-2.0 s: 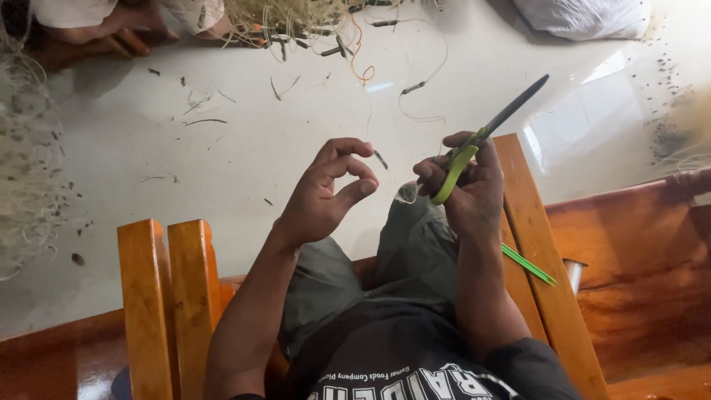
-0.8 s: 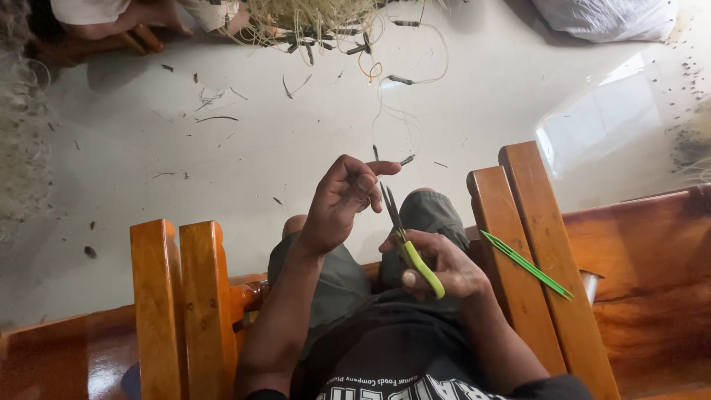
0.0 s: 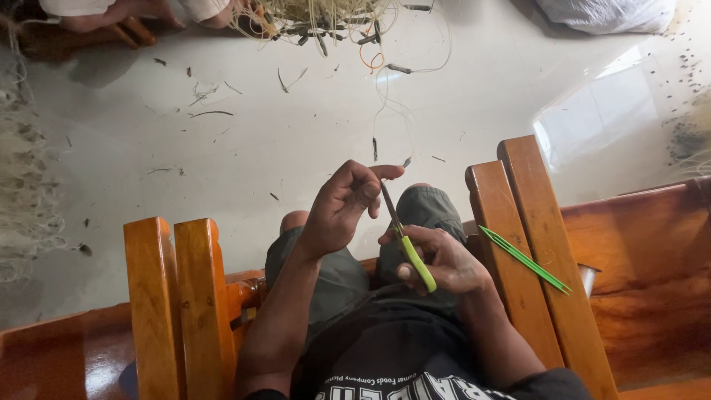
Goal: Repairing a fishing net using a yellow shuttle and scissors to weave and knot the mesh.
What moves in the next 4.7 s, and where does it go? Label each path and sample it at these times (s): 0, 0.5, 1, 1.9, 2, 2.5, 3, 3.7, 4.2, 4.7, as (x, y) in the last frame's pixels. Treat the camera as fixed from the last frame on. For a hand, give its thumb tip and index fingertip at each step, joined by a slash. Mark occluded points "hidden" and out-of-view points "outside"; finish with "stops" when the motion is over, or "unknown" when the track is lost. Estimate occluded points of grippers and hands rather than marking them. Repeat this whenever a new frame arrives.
green-handled scissors: (402, 236) (435, 159) (482, 158) (490, 160) (491, 158) (519, 139) (530, 129) (537, 129) (489, 166) (462, 177)
fishing net line with sinker weights: (383, 176) (381, 174) (388, 196) (399, 195) (400, 193) (408, 185) (404, 185) (402, 195) (391, 200) (391, 219)
left hand: (375, 185)/(377, 193) (358, 167)/(361, 177) (344, 159)/(346, 163) (370, 189)/(368, 182) (368, 192)/(369, 188) (355, 164)/(355, 167) (348, 156)/(346, 156) (363, 118)/(354, 126) (333, 167)/(340, 170) (322, 176)/(330, 180)
right hand: (398, 277)/(382, 248) (386, 183)/(405, 154) (409, 175)/(441, 150) (421, 180)/(453, 148) (422, 180)/(453, 148) (449, 156)/(482, 125) (456, 150)/(490, 115) (464, 152)/(494, 120) (427, 193)/(453, 158) (405, 202)/(447, 151)

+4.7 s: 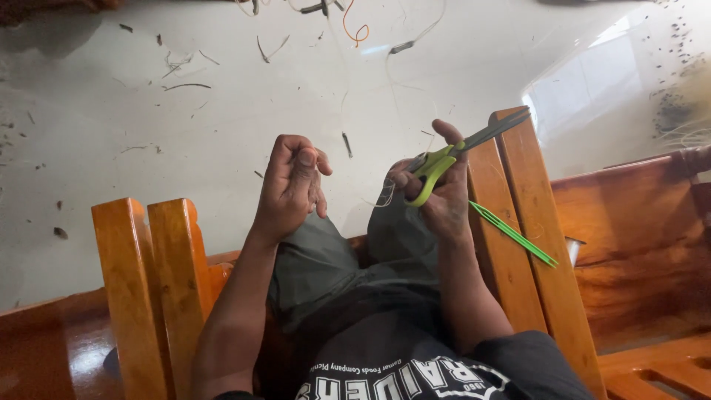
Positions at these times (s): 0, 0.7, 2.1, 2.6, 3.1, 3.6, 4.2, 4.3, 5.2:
green-handled scissors: (455, 151) (450, 151) (445, 152) (426, 163) (419, 161) (430, 166) (496, 155) (523, 139) (511, 182)
fishing net line with sinker weights: (380, 198) (372, 201) (379, 185) (381, 177) (371, 190) (377, 185) (352, 172) (337, 166) (278, 132)
left hand: (304, 152)/(314, 156) (305, 151)/(313, 155) (299, 150)/(303, 156) (295, 147)/(270, 128) (371, 227)/(395, 230) (373, 235)/(372, 223) (366, 159)/(366, 152) (346, 154)/(346, 144) (255, 134)/(277, 119)
right hand: (395, 179)/(440, 123) (394, 182)/(449, 117) (391, 188)/(434, 125) (373, 194)/(411, 139) (376, 191)/(406, 144) (384, 192)/(419, 143) (451, 184)/(488, 148) (492, 172)/(513, 138) outside

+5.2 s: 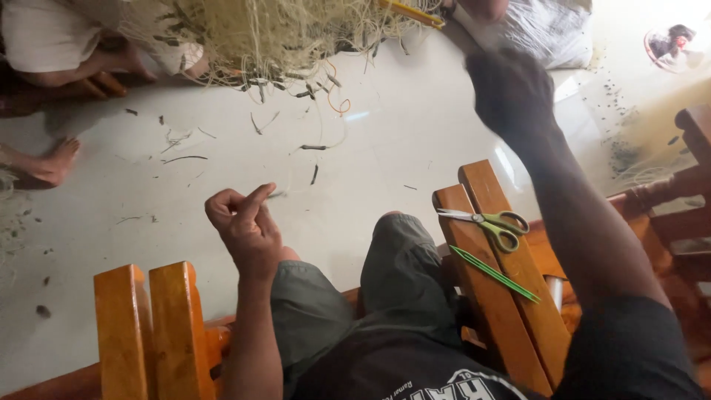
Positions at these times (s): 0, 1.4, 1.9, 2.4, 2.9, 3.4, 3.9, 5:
yellow netting shuttle: (413, 12) hidden (571, 165) (419, 175) (578, 188) (573, 182) (475, 211) (417, 162)
fishing net line with sinker weights: (273, 196) (301, 202) (284, 221) (353, 215) (432, 216) (449, 208) (371, 196) (347, 211)
left hand: (252, 199)/(272, 185) (327, 197)/(307, 172) (241, 218)/(284, 204) (344, 245)/(347, 195) (471, 208)/(470, 201) (492, 190)/(493, 190) (389, 182)/(392, 180) (379, 213)/(366, 203)

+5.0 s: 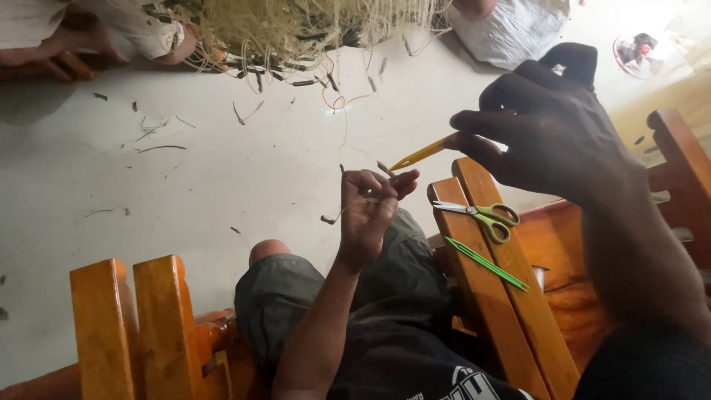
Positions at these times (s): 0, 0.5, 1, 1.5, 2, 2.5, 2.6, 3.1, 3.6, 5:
yellow netting shuttle: (435, 148) (410, 179) (390, 208) (558, 256) (372, 242) (524, 193) (424, 193) (374, 161) (410, 141) (448, 135)
fishing net line with sinker weights: (361, 198) (358, 206) (351, 190) (335, 171) (327, 185) (309, 185) (306, 180) (311, 177) (339, 191) (332, 197)
left hand: (392, 199)/(382, 189) (375, 211)/(376, 197) (371, 193)/(381, 187) (355, 166)/(353, 168) (369, 184)/(343, 164) (316, 168)/(335, 179) (310, 163)/(329, 172) (319, 162)/(329, 181) (349, 202)/(349, 187) (343, 192)/(342, 197)
right hand: (450, 143)/(459, 125) (421, 165)/(446, 151) (405, 213)/(395, 181) (449, 238)/(435, 237) (374, 262)/(358, 255) (485, 204)/(496, 209) (443, 185)/(434, 186) (397, 152)/(385, 156) (415, 157)/(401, 156) (399, 156)/(375, 157)

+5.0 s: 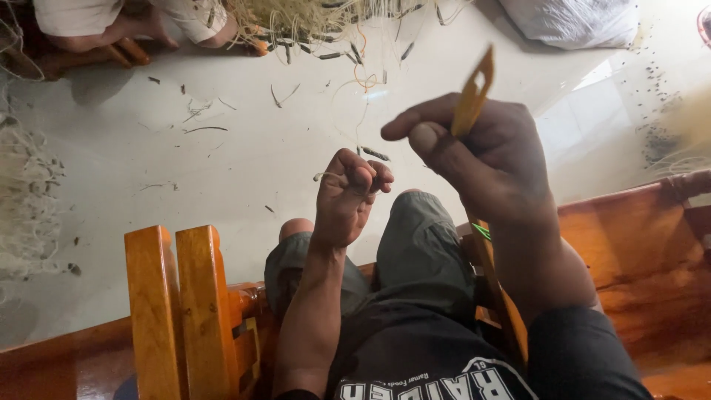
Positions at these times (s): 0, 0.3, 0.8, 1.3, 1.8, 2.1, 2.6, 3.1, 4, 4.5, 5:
yellow netting shuttle: (469, 109) (503, 120) (462, 292) (412, 288) (424, 177) (421, 167) (391, 228) (429, 194) (516, 216) (436, 177) (418, 176)
fishing net line with sinker weights: (353, 176) (355, 177) (349, 177) (348, 180) (356, 176) (359, 179) (381, 176) (375, 177) (375, 177) (366, 178) (385, 171)
left hand: (364, 171)/(364, 176) (364, 175)/(369, 176) (357, 173)/(361, 175) (355, 173)/(354, 169) (354, 175)/(369, 174) (354, 170)/(374, 178) (358, 176)/(405, 148) (403, 172)/(408, 157) (409, 170)/(407, 166) (379, 171)/(390, 170) (384, 166)/(406, 162)
right hand: (414, 130)/(392, 131) (439, 137)/(412, 143) (423, 287)/(405, 290) (384, 283)/(369, 275) (439, 184)/(439, 172) (433, 165)/(436, 162) (389, 229)/(406, 218) (419, 216)/(414, 197) (458, 204)/(451, 195) (444, 181)/(441, 173) (422, 184)/(426, 155)

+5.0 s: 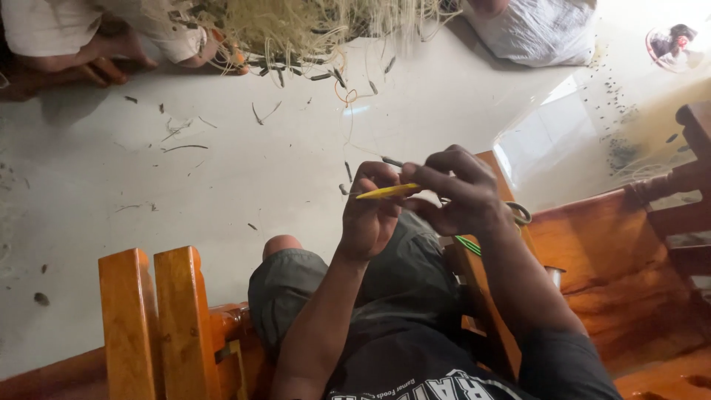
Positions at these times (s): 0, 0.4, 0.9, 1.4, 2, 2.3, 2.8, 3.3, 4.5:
yellow netting shuttle: (398, 190) (437, 288) (446, 190) (467, 186) (489, 159) (518, 183) (504, 185) (490, 180) (449, 172)
fishing net line with sinker weights: (367, 187) (372, 185) (361, 193) (363, 191) (415, 191) (433, 173) (432, 151) (403, 175) (351, 208)
left hand: (365, 182)/(386, 177) (357, 181)/(390, 154) (382, 186)/(388, 173) (393, 183)/(396, 180) (451, 191)/(453, 186) (417, 154)/(427, 147) (404, 97)/(443, 88) (376, 150)/(384, 143) (374, 198)/(359, 170)
right hand: (402, 198)/(405, 170) (435, 307)/(437, 305) (444, 201)/(444, 185) (438, 194)/(424, 194) (468, 154)/(472, 142) (512, 167)/(519, 159) (495, 173)/(502, 162) (479, 164)/(484, 155) (463, 170)/(442, 146)

